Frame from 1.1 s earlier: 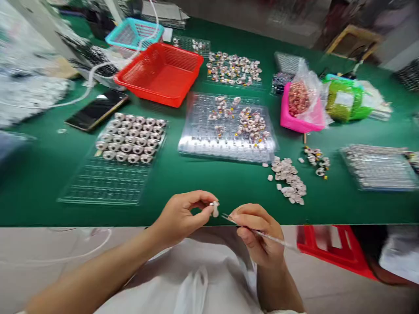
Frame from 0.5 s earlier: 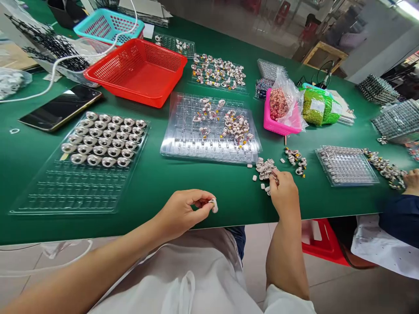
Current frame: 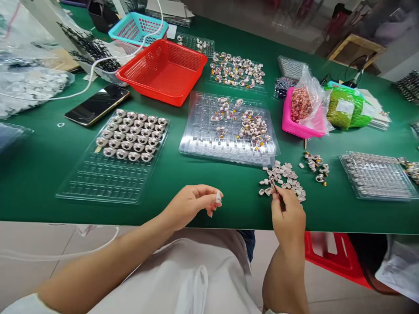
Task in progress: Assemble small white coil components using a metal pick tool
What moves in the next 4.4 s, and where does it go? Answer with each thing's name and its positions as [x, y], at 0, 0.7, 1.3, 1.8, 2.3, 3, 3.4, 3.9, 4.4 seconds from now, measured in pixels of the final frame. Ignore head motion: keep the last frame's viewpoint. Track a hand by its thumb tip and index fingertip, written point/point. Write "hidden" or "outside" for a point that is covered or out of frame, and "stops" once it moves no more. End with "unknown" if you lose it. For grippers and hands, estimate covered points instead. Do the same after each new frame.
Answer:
metal tweezers: [278, 193] [237, 216] [237, 218] [233, 209] [267, 186] [251, 197] [236, 207] [225, 224] [203, 222]
white C-shaped component: [218, 199] [221, 206] [224, 209] [217, 210] [212, 199] [210, 198] [207, 201] [206, 199] [203, 199]
small white cap: hidden hidden hidden hidden hidden [226, 205] [216, 206] [210, 202] [212, 205]
left hand: [222, 198]/[221, 202] [223, 208]/[226, 206] [223, 211]/[230, 207] [221, 211]/[224, 211] [216, 198]/[216, 200] [214, 196]/[216, 194] [211, 199]/[213, 198] [209, 196]/[211, 194] [206, 196]/[205, 191]
right hand: [276, 196]/[270, 187] [227, 210]/[221, 209] [229, 213]/[226, 212] [221, 211]/[223, 210] [267, 186]/[261, 185] [228, 206]/[225, 209] [218, 211]/[218, 207] [216, 216]/[210, 203] [211, 217]/[207, 201]

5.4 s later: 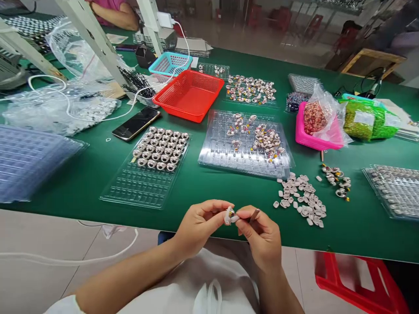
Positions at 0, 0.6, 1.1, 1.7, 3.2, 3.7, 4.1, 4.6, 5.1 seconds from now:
metal tweezers: [251, 219] [249, 219] [251, 217] [252, 215] [243, 230] [243, 238] [254, 243] [269, 251] [261, 252]
white C-shaped component: [229, 216] [228, 218] [232, 219] [236, 220] [230, 231] [228, 237] [243, 237] [245, 243] [234, 240]
left hand: [235, 213]/[233, 209] [230, 216]/[234, 208] [227, 217]/[238, 209] [230, 222]/[241, 210] [236, 225]/[230, 213] [236, 234]/[232, 222] [241, 256]/[242, 213] [245, 258]/[251, 219] [234, 246]/[241, 218]
right hand: [239, 221]/[238, 217] [235, 220]/[233, 217] [236, 219]/[234, 216] [237, 220]/[239, 215] [235, 231]/[228, 221] [233, 236]/[224, 227] [237, 235]/[230, 228] [238, 240]/[232, 236] [230, 240]/[223, 231]

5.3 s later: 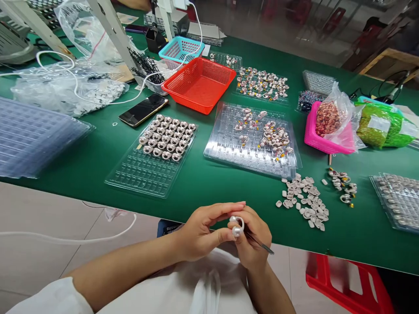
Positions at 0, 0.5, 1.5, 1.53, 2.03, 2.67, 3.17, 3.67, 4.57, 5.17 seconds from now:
metal tweezers: [259, 242] [242, 222] [246, 219] [246, 219] [246, 217] [246, 214] [246, 196] [248, 199] [248, 209] [296, 207]
white C-shaped component: [236, 226] [235, 213] [234, 217] [234, 217] [232, 221] [230, 222] [187, 178] [136, 145] [142, 147] [139, 148]
left hand: [235, 233]/[245, 206] [232, 214]/[236, 213] [230, 220]/[238, 216] [231, 221]/[238, 216] [227, 221]/[243, 217] [222, 221]/[241, 218] [181, 182]/[187, 178] [133, 146]/[135, 145] [128, 152]/[140, 151] [209, 196]/[215, 193]
right hand: [233, 225]/[228, 220] [240, 215]/[238, 202] [236, 220]/[236, 218] [237, 221]/[236, 219] [236, 220]/[237, 228] [233, 220]/[232, 227] [236, 205]/[234, 200] [237, 206]/[237, 203] [238, 210]/[233, 211] [295, 206]/[294, 199]

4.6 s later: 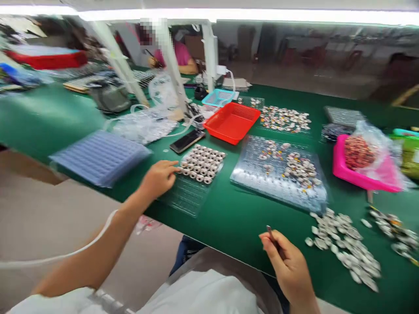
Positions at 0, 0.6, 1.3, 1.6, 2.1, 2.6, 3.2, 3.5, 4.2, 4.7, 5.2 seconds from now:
metal tweezers: [273, 239] [329, 247] hidden hidden hidden hidden hidden [288, 218] [280, 232] [274, 243] [278, 243]
bunch of wired white components: [301, 169] [301, 169] [296, 162] [290, 166] [286, 167] [291, 169] [253, 208] [264, 219] [270, 211] stops
open white wired component: hidden hidden hidden hidden hidden hidden hidden [261, 234] [259, 224] [261, 245] [262, 250]
left hand: [171, 173]/[179, 173] [234, 220]/[240, 217] [254, 203]/[258, 188] [254, 203]/[256, 189] [254, 203]/[255, 189] [256, 205]/[260, 190] [242, 200]/[251, 193] [251, 222]/[256, 207] [256, 228]/[261, 220] [262, 249]/[270, 244] [261, 250]/[272, 249]
right hand: [262, 239]/[257, 240] [327, 245]/[325, 237] [287, 166]/[301, 153] [281, 168]/[292, 160] [282, 168]/[286, 162] [282, 165]/[286, 158] [252, 202]/[249, 200] [279, 213]/[271, 204] [264, 228]/[259, 226] [265, 247]/[261, 252] [267, 250]/[262, 257]

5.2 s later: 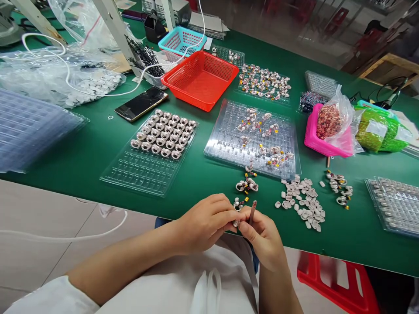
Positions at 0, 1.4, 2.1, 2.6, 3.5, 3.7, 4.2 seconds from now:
metal tweezers: [252, 214] [254, 210] [265, 221] [256, 217] [254, 225] [253, 212] [254, 209]
open white wired component: [236, 222] [234, 222] [236, 228] [237, 215] stops
left hand: [235, 224]/[246, 221] [232, 220]/[236, 219] [227, 226]/[249, 223] [232, 212]/[239, 210] [235, 212]/[239, 210] [237, 213]/[240, 207] [239, 213]/[241, 205]
right hand: [241, 222]/[236, 228] [244, 219]/[238, 225] [249, 233]/[241, 217] [242, 217]/[237, 213] [241, 219]/[237, 214] [242, 215]/[238, 213] [243, 212]/[239, 211]

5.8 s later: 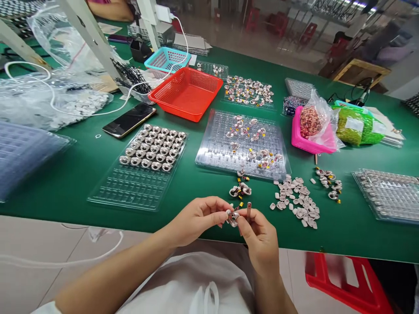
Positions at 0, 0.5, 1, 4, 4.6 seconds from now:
metal tweezers: [249, 212] [245, 221] [244, 216] hidden [248, 215]
open white wired component: [232, 217] [230, 216] [231, 215] [224, 216] [227, 218]
left hand: [234, 216]/[234, 214] [232, 217]/[233, 217] [230, 215]/[233, 209] [227, 216]/[228, 211] [228, 223]/[229, 215]

